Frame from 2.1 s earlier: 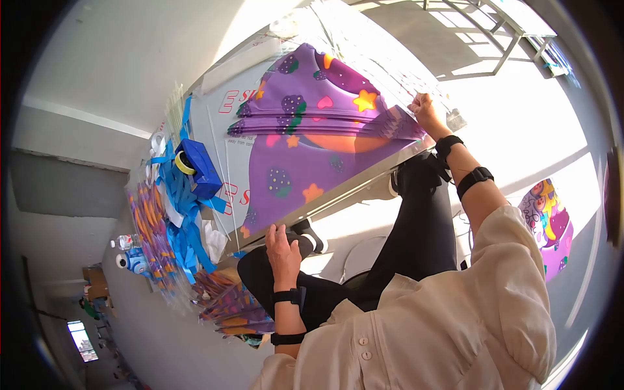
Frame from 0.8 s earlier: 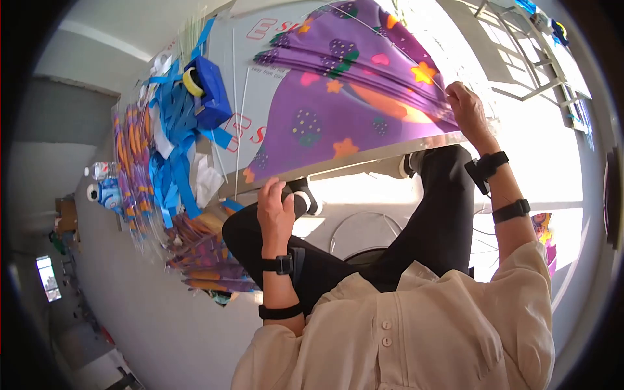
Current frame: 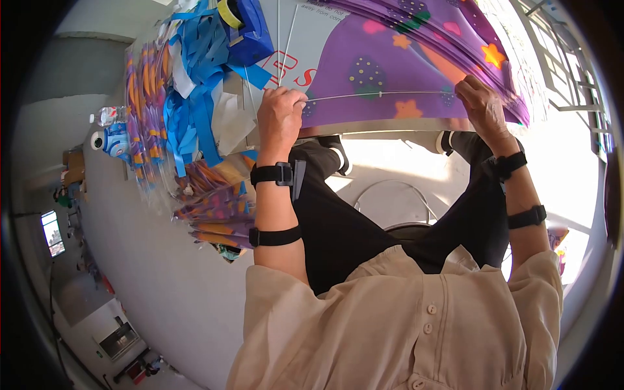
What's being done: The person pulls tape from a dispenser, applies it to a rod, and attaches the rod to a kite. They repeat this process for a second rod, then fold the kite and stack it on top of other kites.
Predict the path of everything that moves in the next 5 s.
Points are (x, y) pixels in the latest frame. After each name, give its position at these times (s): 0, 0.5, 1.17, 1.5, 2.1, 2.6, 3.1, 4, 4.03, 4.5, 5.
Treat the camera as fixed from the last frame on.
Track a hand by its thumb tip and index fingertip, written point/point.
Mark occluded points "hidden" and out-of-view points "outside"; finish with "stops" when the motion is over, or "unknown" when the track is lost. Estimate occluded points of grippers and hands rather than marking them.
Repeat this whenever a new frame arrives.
thin white rod with small connector: (379, 94) (381, 106) (381, 108) (389, 110) (393, 109) (394, 108) (395, 109) (398, 108) stops
left hand: (301, 105)/(303, 98) (308, 119)/(308, 114) (307, 120)/(307, 117) (316, 119)/(316, 116) (322, 119)/(322, 115) (348, 117)/(351, 110) (349, 115)/(352, 113) (342, 115)/(346, 110) (342, 115)/(346, 109) (340, 114)/(345, 107) (348, 110)/(351, 106)
right hand: (463, 94)/(462, 93) (427, 113)/(425, 104) (386, 110)/(385, 101) (397, 112)/(395, 105) (398, 115)/(396, 101) (399, 114)/(398, 100) (400, 112)/(399, 102) (403, 107)/(404, 102) (403, 107)/(404, 102) (404, 107)/(403, 103) (408, 110)/(408, 104)

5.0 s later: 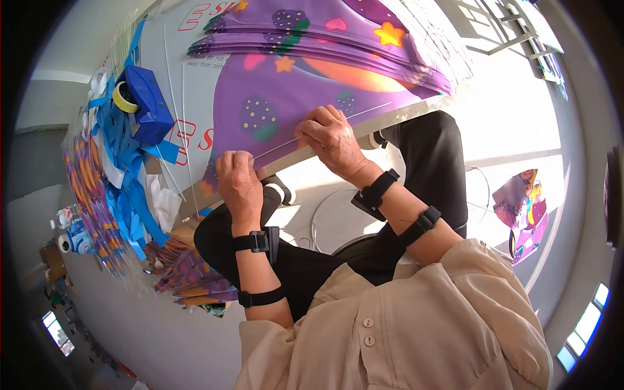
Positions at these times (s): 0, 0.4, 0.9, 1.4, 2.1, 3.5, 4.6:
left hand: (249, 160)/(249, 157) (247, 160)/(247, 158) (248, 168)/(246, 161) (243, 166)/(244, 160) (242, 167)/(243, 161) (130, 126)/(131, 129) (136, 120)/(136, 125)
right hand: (305, 138)/(302, 131) (303, 138)/(302, 133) (300, 137)/(298, 132) (301, 137)/(298, 128) (299, 135)/(299, 131) (283, 134)/(278, 127) (189, 152)/(191, 148)

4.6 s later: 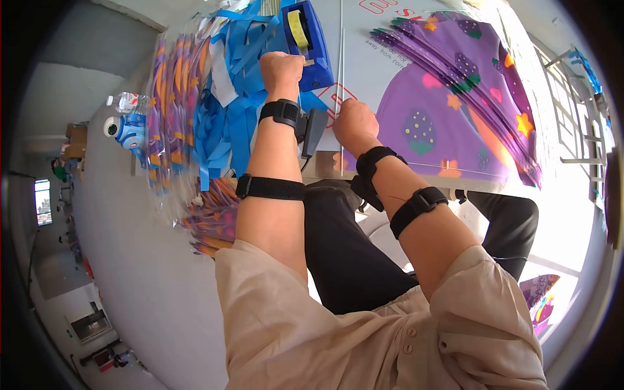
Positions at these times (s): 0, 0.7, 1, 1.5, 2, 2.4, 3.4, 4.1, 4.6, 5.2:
long thin white rod: (342, 102) (336, 117) (340, 135) (345, 164) (337, 163) (339, 169) (339, 100) (346, 101) stops
long strip of clear tape: hidden (303, 63) (304, 85) (324, 163) (332, 192) (337, 200) (333, 196) (327, 189) (354, 197) (474, 210)
left hand: (303, 55)/(298, 59) (298, 54)/(292, 58) (303, 103)/(298, 111) (327, 202)/(328, 209) (341, 238)/(342, 246) (352, 263)/(354, 269) (344, 274)/(344, 280) (338, 279)/(337, 284) (321, 289)/(319, 293) (381, 225)/(381, 226)
right hand: (343, 120)/(343, 117) (338, 141)/(339, 146) (350, 179)/(350, 185) (356, 212)/(357, 216) (350, 209)/(349, 212) (347, 211)/(349, 214) (337, 102)/(343, 101) (308, 73)/(311, 76) (393, 51)/(395, 54) (533, 206)/(535, 207)

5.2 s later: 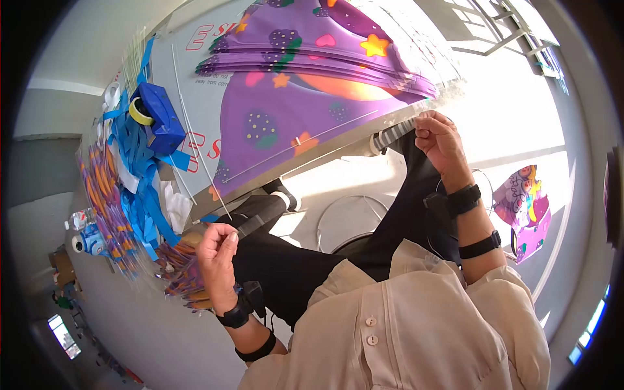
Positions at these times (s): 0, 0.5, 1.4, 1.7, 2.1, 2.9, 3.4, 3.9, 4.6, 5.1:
long strip of clear tape: (317, 174) (304, 135) (288, 139) (283, 144) (283, 147) (284, 144) (286, 143) (285, 147) (207, 173) (207, 173)
left hand: (234, 234)/(234, 234) (207, 189)/(207, 193) (217, 182)/(216, 184) (221, 181)/(220, 183) (220, 179)/(218, 180) (224, 181)/(220, 183) (224, 182)/(218, 185) (211, 183)/(208, 189) (144, 128)/(143, 134) (148, 144)/(146, 151)
right hand: (418, 120)/(423, 120) (381, 110)/(381, 112) (377, 107)/(385, 114) (379, 107)/(386, 112) (380, 107)/(386, 109) (379, 106)/(387, 110) (378, 107)/(385, 112) (386, 106)/(390, 105) (254, 190)/(254, 185) (170, 149)/(161, 134)

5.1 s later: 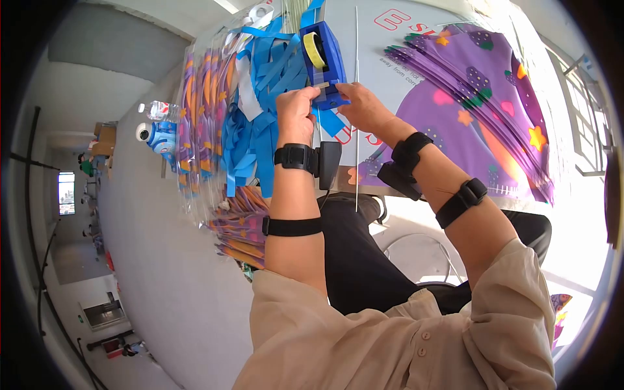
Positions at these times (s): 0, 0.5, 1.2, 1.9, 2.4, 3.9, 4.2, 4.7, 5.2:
small piece of clear tape: hidden (325, 97) hidden hidden (397, 159) (420, 152) (420, 152) (424, 154) (437, 170)
small piece of clear tape: hidden hidden hidden (324, 108) (423, 172) (461, 181) stops
left hand: (318, 87)/(312, 92) (325, 99)/(319, 107) (316, 77)/(302, 72) (326, 115)/(318, 117) (417, 175)/(402, 159) (429, 174)/(421, 162) (429, 173)/(420, 161) (432, 174)/(424, 164) (437, 183)/(436, 178)
right hand: (341, 108)/(335, 87) (345, 105)/(337, 84) (334, 107)/(335, 102) (345, 109)/(340, 99) (434, 170)/(433, 170) (463, 178)/(466, 180) (461, 179)/(464, 180) (463, 177)/(472, 179) (461, 183)/(476, 188)

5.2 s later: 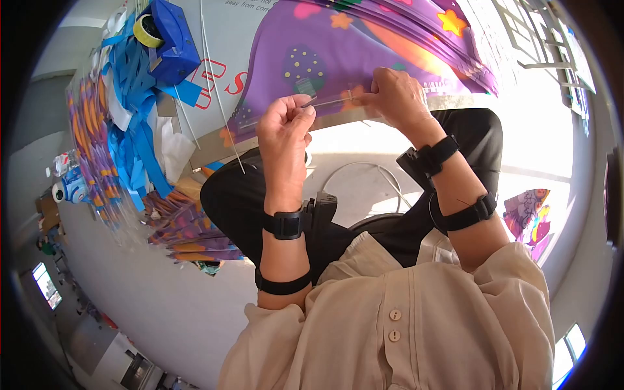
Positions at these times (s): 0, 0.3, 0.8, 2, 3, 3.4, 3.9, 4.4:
small piece of clear tape: (306, 90) (332, 101) (348, 98) (348, 90) (342, 91) (344, 93) (337, 93) (336, 96)
left hand: (312, 106)/(310, 100) (323, 101)/(331, 101) (345, 94)/(344, 96) (342, 95)/(341, 97) (339, 94)/(339, 96) (340, 94)/(341, 97) (335, 91)/(322, 96) (331, 80)/(311, 83)
right hand: (358, 95)/(381, 95) (368, 93)/(379, 91) (353, 101)/(354, 103) (373, 85)/(375, 87) (358, 94)/(376, 95) (348, 97)/(372, 91) (347, 99)/(368, 91) (352, 101)/(372, 94)

